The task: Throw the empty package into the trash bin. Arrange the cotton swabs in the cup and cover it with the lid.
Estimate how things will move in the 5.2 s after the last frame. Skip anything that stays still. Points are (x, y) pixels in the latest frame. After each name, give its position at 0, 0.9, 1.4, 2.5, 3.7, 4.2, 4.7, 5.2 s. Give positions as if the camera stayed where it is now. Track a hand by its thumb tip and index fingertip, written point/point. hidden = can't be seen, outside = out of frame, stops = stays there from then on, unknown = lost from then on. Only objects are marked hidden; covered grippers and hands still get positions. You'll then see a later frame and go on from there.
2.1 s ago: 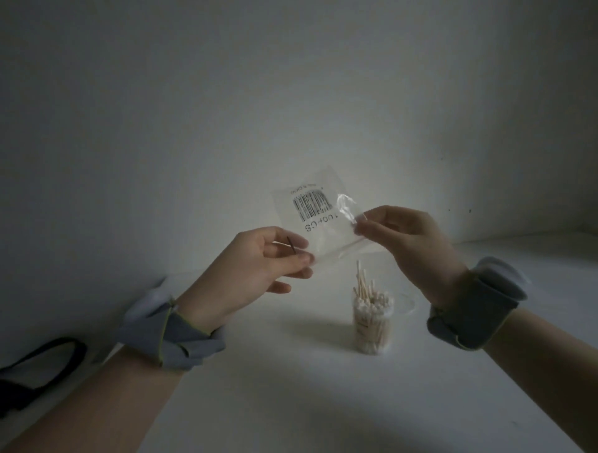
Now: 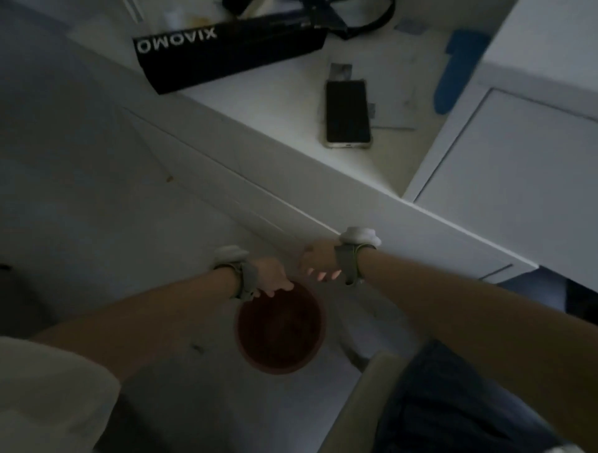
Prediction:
left hand: (294, 285)/(283, 289) outside outside unknown

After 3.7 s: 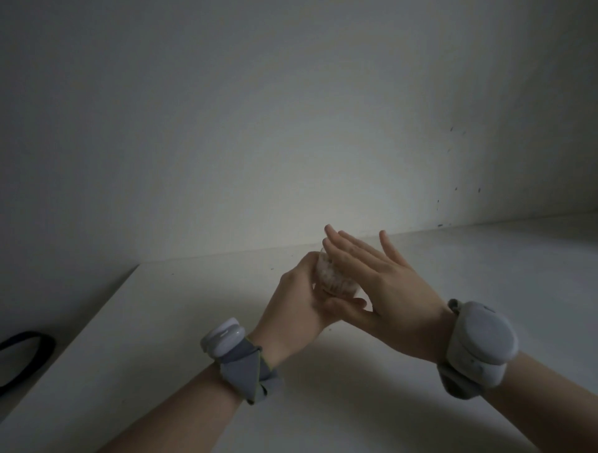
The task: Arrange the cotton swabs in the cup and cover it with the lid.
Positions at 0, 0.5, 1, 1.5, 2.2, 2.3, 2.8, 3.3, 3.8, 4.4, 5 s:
clear cup of cotton swabs: (336, 280) (328, 279) (344, 277) (346, 292) (353, 295) (354, 292) (366, 291) (363, 293) (362, 293) (360, 316) (363, 314)
clear round plastic lid: hidden hidden hidden hidden hidden (397, 294) (397, 294) (396, 289) (365, 263) hidden hidden
left hand: (368, 301)/(344, 264) (357, 297)/(334, 259) (361, 310)/(316, 233) (369, 330)/(334, 247) (373, 314)/(342, 255) (375, 306)/(341, 250) (389, 303)/(361, 264) (378, 304)/(362, 268) (379, 303)/(362, 266) (364, 311)/(359, 290) (372, 305)/(359, 288)
right hand: (324, 296)/(320, 232) (324, 300)/(311, 237) (322, 280)/(325, 232) (322, 292)/(324, 253) (322, 283)/(318, 253) (354, 255)/(343, 233) (392, 276)/(395, 254) (380, 289)/(376, 263) (354, 256)/(363, 250) (330, 270)/(335, 263) (336, 277)/(328, 259)

